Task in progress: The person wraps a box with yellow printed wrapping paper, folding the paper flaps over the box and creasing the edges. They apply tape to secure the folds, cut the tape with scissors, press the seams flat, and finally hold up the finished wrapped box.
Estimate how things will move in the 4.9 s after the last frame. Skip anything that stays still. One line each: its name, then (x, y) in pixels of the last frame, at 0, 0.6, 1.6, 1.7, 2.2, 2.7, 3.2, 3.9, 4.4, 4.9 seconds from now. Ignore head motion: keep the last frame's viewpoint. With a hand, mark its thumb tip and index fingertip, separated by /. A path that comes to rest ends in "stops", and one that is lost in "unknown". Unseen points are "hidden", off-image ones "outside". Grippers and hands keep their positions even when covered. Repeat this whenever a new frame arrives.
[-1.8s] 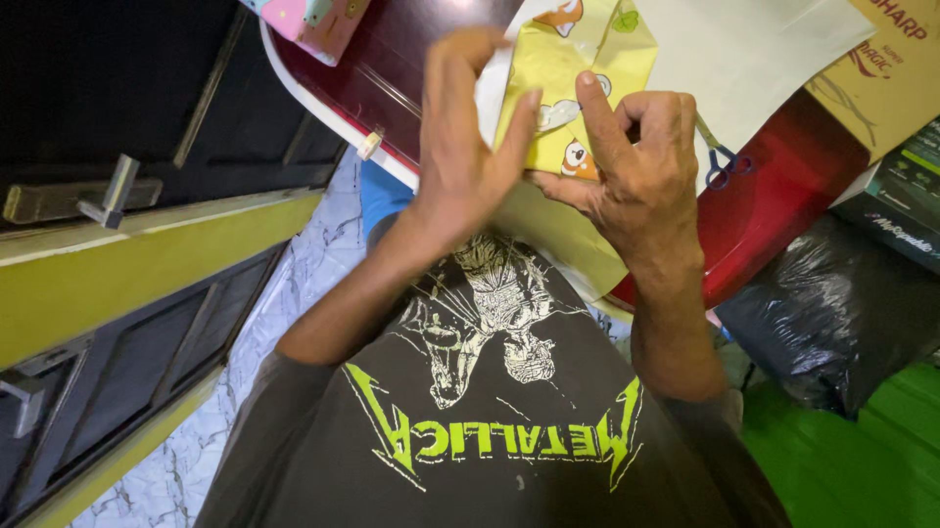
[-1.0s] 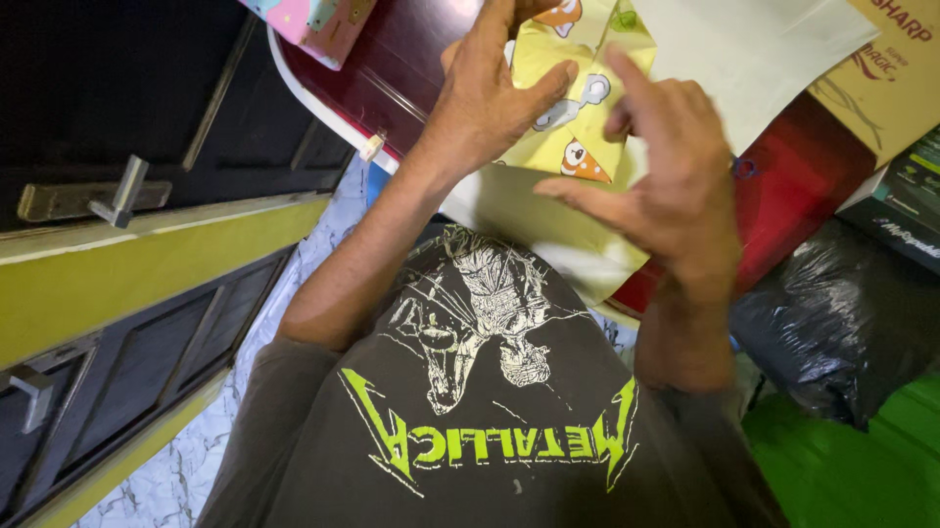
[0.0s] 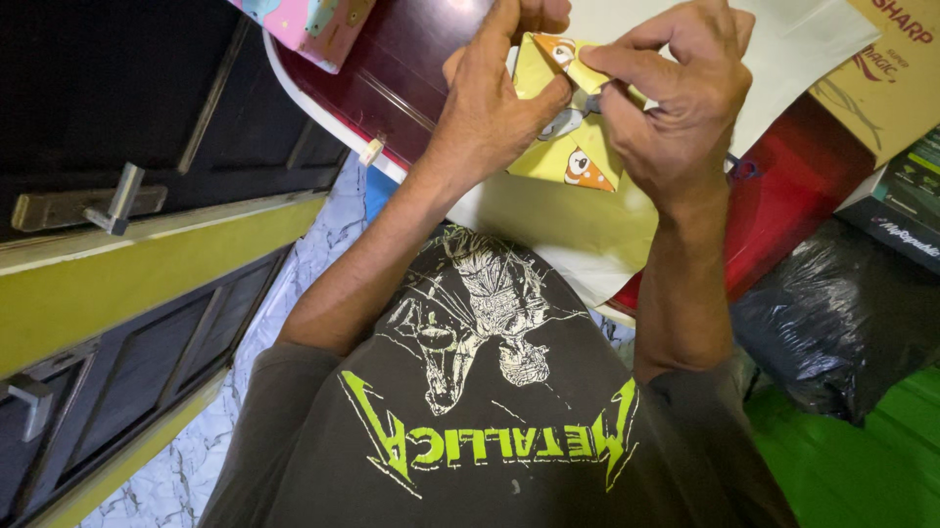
left hand: (567, 77)/(548, 15) (573, 77)/(552, 48) (558, 76)/(548, 50) (558, 77)/(549, 51) (545, 97)/(549, 44) (545, 88)/(550, 71) (547, 86)/(548, 79) (556, 84)/(549, 82) (555, 85)/(553, 79) (544, 85)/(547, 29)
right hand: (618, 84)/(592, 60) (601, 103)/(583, 77) (564, 126)/(582, 78) (558, 121)/(580, 81) (557, 110)/(579, 77) (562, 108)/(567, 89) (621, 92)/(637, 53) (573, 113)/(586, 95) (577, 105)/(578, 104) (558, 131)/(574, 114)

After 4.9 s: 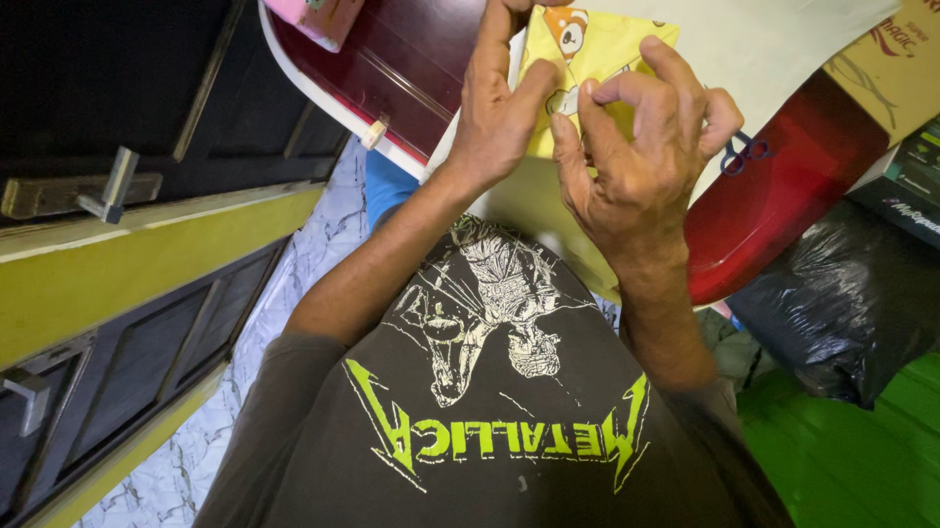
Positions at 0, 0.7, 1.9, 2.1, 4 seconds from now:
left hand: (548, 71)/(550, 11) (550, 58)/(563, 49) (569, 52)/(559, 35) (571, 46)/(559, 27) unknown
right hand: (562, 119)/(580, 100) (592, 132)/(601, 91) (592, 125)/(659, 53) (594, 121)/(663, 43) (460, 124)/(472, 122)

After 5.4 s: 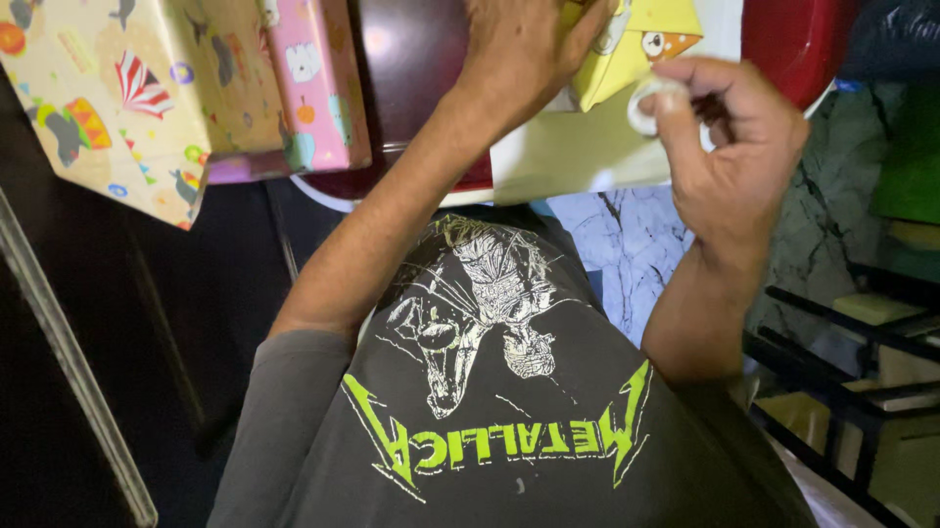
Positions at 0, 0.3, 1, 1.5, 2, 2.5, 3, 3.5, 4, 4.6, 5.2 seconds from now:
box in yellow bear-print wrapping paper: hidden (603, 50) (624, 64) (615, 73) (607, 75) (607, 79) stops
small roll of clear tape: (656, 106) (658, 69) (649, 100) (645, 112) (640, 124) (637, 135) (647, 132) (642, 133) (647, 128) (642, 132) (657, 133)
right hand: (658, 96)/(660, 72) (648, 60)/(664, 37) (622, 91)/(665, 117) (616, 97)/(665, 132) (618, 116)/(673, 129) (623, 131)/(672, 146) (628, 127)/(683, 143) (620, 130)/(676, 146) (622, 127)/(676, 148) (622, 130)/(671, 144) (629, 140)/(653, 93)

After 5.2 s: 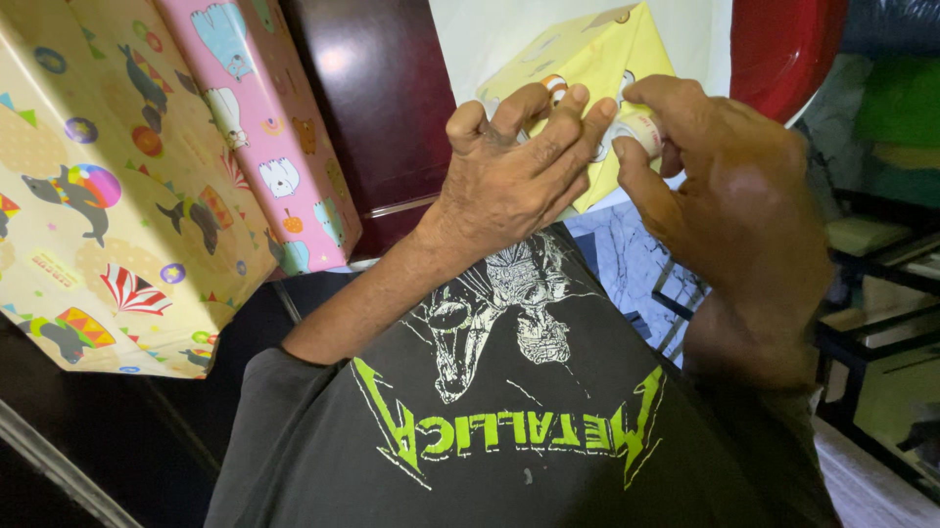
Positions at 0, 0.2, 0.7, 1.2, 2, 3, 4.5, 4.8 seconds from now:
small roll of clear tape: (637, 135) (637, 142) (638, 160) (631, 156) (637, 155) (638, 162) (634, 160) (569, 124)
left hand: (583, 160)/(599, 107) (583, 162)/(598, 106) (581, 161)/(598, 109) (582, 157)/(600, 102) (585, 170)/(607, 110) (578, 165)/(601, 109) (580, 175)/(593, 126) (571, 152)/(597, 107)
right hand: (622, 141)/(642, 95) (622, 142)/(637, 98) (629, 160)/(639, 138) (622, 158)/(625, 130) (620, 167)/(645, 127) (633, 164)/(640, 136) (611, 181)/(646, 127) (599, 195)/(652, 108)

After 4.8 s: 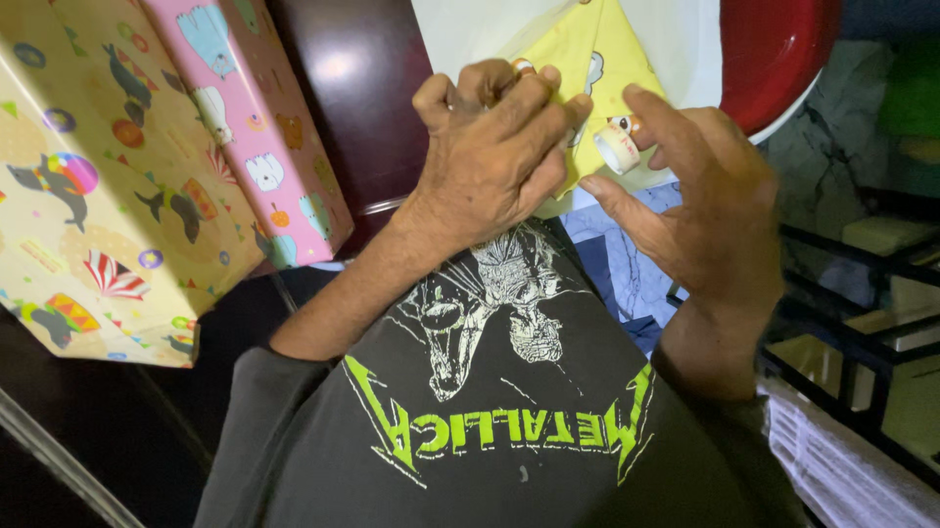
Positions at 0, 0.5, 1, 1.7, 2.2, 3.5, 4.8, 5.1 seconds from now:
box in yellow bear-print wrapping paper: (585, 79) (571, 73) (567, 42) (524, 43) (519, 68) (508, 95) (511, 107) (508, 107)
small roll of clear tape: (617, 148) (617, 148) (617, 148) (617, 148) (617, 148) (467, 170) (483, 185) (483, 185)
blue-handled scissors: hidden hidden outside outside outside (527, 117) (533, 137) (535, 141)
left hand: (558, 147)/(582, 100) (566, 109)/(552, 92) (565, 81)/(541, 68) (563, 155)/(515, 53) (503, 167)/(499, 85) (548, 213)/(494, 147) (547, 228)/(508, 165) (548, 225)/(505, 164)
right hand: (587, 188)/(635, 98) (725, 18)/outside unknown

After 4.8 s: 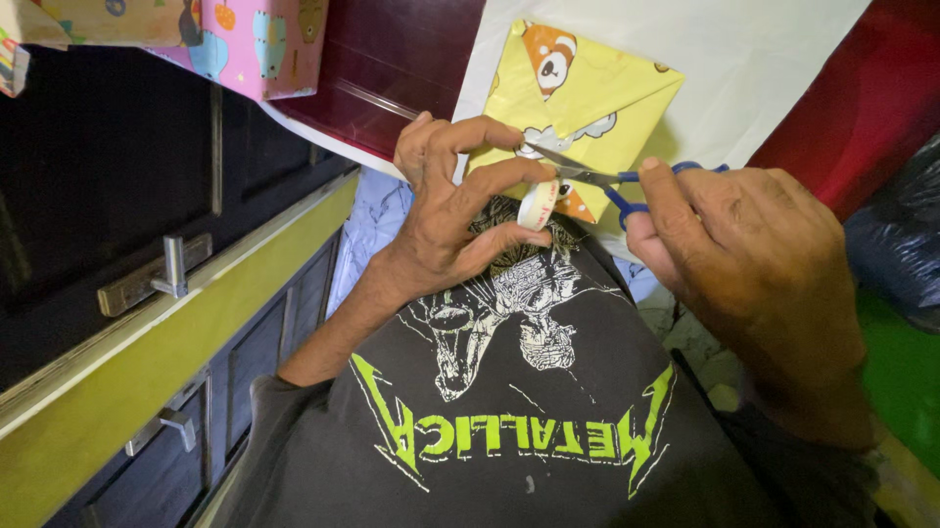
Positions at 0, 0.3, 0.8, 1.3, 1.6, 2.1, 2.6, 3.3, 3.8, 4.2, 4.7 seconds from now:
box in yellow bear-print wrapping paper: (579, 120) (577, 120) (583, 107) (584, 101) (584, 98) (606, 99) (612, 119) (638, 142) (659, 134) stops
small roll of clear tape: (539, 202) (539, 203) (540, 216) (541, 220) (541, 213) (536, 211) (534, 214) (576, 240) (588, 257) (552, 251) (460, 182)
blue-handled scissors: (614, 180) (611, 183) (624, 182) (733, 95) (699, 110) (735, 134) stops
left hand: (548, 251)/(542, 174) (551, 250)/(539, 171) (551, 260)/(547, 191) (546, 260)/(544, 197) (545, 256)/(544, 194) (544, 255)/(539, 191) (544, 261)/(541, 193) (578, 258)/(601, 238) (590, 281)/(622, 285) (545, 273)/(571, 254) (461, 207)/(447, 194)
right hand: (636, 217)/(647, 167) (634, 218)/(644, 171) (648, 201)/(660, 161) (758, 139)/(770, 110) (714, 136)/(723, 119) (586, 229)/(641, 146) (569, 205)/(589, 158) (644, 236)/(651, 198) (647, 268)/(635, 247) (585, 243)/(585, 238) (462, 164)/(469, 165)

